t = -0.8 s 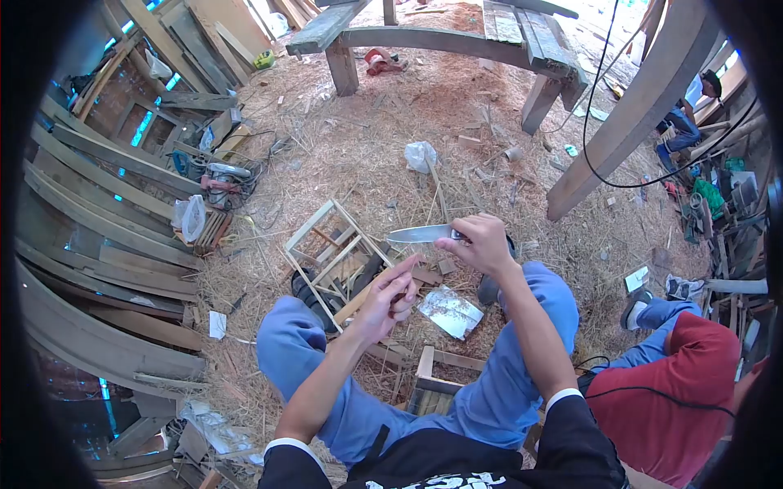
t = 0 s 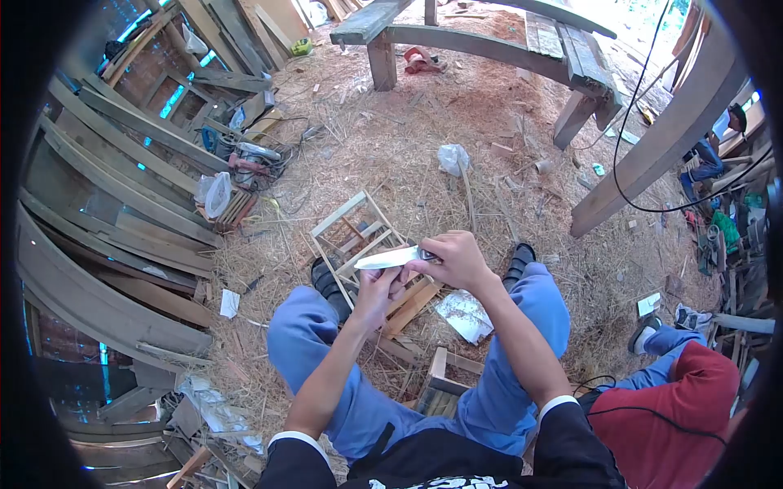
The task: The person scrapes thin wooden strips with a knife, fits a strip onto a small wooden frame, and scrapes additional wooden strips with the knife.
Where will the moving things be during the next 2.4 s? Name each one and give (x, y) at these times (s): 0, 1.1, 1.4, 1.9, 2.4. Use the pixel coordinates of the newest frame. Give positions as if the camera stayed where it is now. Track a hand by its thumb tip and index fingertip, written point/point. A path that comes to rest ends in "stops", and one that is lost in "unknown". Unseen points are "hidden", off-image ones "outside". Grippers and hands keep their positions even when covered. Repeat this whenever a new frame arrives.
knife with wide steel blade: (401, 257) (482, 225) (482, 218) (425, 268) (433, 231)
thin wooden strip: (394, 274) (436, 271) (442, 269) (412, 285) (407, 258)
left hand: (398, 261)/(407, 246) (444, 275)/(454, 262) (449, 274)/(457, 256) (419, 272)/(425, 253) (413, 259)/(417, 241)
right hand: (410, 268)/(431, 256) (479, 236)/(500, 236) (475, 238)/(493, 237) (428, 277)/(449, 266) (435, 241)/(457, 241)

